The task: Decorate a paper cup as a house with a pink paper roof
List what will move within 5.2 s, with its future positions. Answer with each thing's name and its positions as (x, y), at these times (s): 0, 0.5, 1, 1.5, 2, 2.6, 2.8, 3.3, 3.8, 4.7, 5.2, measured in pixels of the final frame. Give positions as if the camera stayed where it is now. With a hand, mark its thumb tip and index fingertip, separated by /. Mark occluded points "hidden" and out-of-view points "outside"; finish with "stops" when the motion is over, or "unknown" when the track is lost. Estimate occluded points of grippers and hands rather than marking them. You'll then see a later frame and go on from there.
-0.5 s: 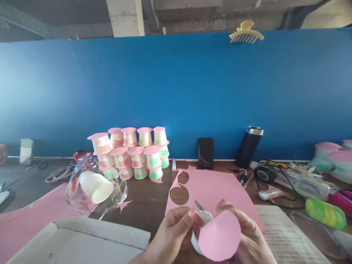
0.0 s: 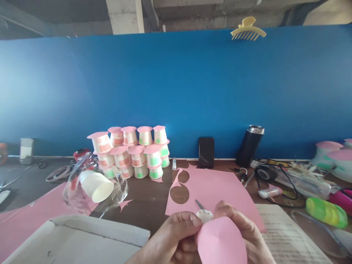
pink paper cone roof: (221, 243) (200, 208) (208, 221) (207, 223) (206, 222) (204, 221) (203, 216) (204, 217) (204, 219) (204, 221) (204, 222)
left hand: (200, 219)/(192, 235) (186, 199)/(182, 209) (195, 209)/(188, 220) (195, 210)/(188, 221) (196, 212)/(189, 223) (195, 210)/(187, 219) (193, 208)/(185, 217) (192, 208)/(186, 215) (191, 211)/(186, 217) (194, 211)/(186, 219) (193, 211)/(187, 220)
right hand: (221, 225)/(220, 231) (235, 197)/(231, 197) (229, 199)/(227, 201) (225, 211)/(219, 205) (206, 228)/(200, 202) (209, 222)/(203, 200) (223, 210)/(217, 192) (214, 245)/(207, 196) (214, 249)/(212, 193) (205, 230)/(202, 197) (203, 230)/(202, 198)

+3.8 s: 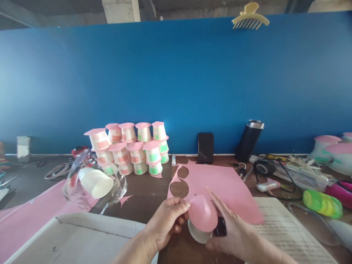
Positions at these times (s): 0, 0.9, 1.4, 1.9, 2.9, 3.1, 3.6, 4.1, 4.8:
pink paper cone roof: (203, 213) (203, 215) (203, 216) (204, 215) (206, 217) (206, 217) (207, 219) (207, 218) (204, 216)
left hand: (191, 205)/(185, 211) (193, 205)/(186, 213) (192, 205)/(186, 213) (186, 212)/(198, 197) (195, 221)/(200, 200) (196, 221)/(201, 200) (195, 219)/(200, 200) (194, 223)/(200, 210) (195, 223)/(196, 228)
right hand: (213, 241)/(211, 188) (204, 223)/(202, 192) (202, 223)/(202, 192) (201, 223)/(203, 191) (205, 226)/(200, 194) (204, 227)/(200, 194) (211, 236)/(208, 195) (211, 237)/(205, 199) (223, 238)/(204, 202)

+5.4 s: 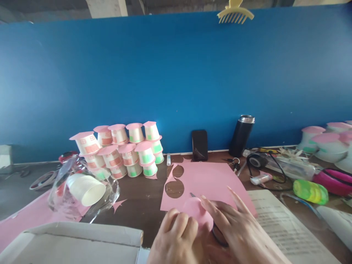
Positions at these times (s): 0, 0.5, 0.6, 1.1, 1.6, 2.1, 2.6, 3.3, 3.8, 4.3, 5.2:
left hand: (198, 226)/(194, 235) (196, 230)/(194, 231) (197, 230)/(196, 229) (180, 226)/(186, 223) (183, 224)/(190, 226) (173, 214)/(187, 194) (182, 210)/(188, 200) (183, 213)/(189, 198) (189, 224)/(189, 208) (187, 223)/(188, 209) (185, 224)/(188, 216)
right hand: (211, 232)/(197, 201) (216, 224)/(201, 199) (217, 217)/(203, 196) (206, 215)/(206, 192) (202, 219)/(202, 192) (205, 230)/(204, 189) (212, 233)/(197, 202) (203, 235)/(194, 197) (190, 244)/(192, 197) (191, 241)/(190, 200) (209, 230)/(200, 196)

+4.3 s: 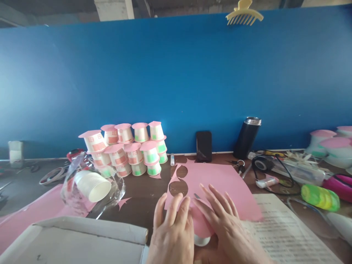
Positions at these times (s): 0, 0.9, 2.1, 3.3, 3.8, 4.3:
pink paper cone roof: (201, 221) (202, 221) (202, 217) (199, 213) (203, 217) (203, 216)
left hand: (192, 223)/(193, 210) (191, 224)/(194, 217) (195, 229)/(198, 226) unknown
right hand: (196, 242)/(195, 201) (214, 232)/(205, 197) (211, 240)/(211, 196) (218, 222)/(211, 199) (222, 221)/(214, 194) (221, 220)/(212, 193)

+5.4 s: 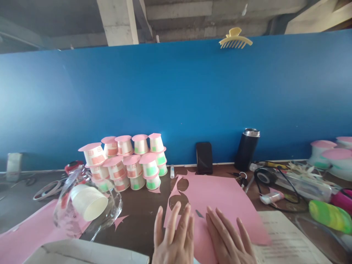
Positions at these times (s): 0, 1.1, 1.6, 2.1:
pink paper cone roof: (203, 241) (210, 243) (207, 241) (206, 243)
right hand: (220, 245)/(209, 217) (226, 247)/(218, 216) (226, 250)/(220, 215) (224, 257)/(212, 219)

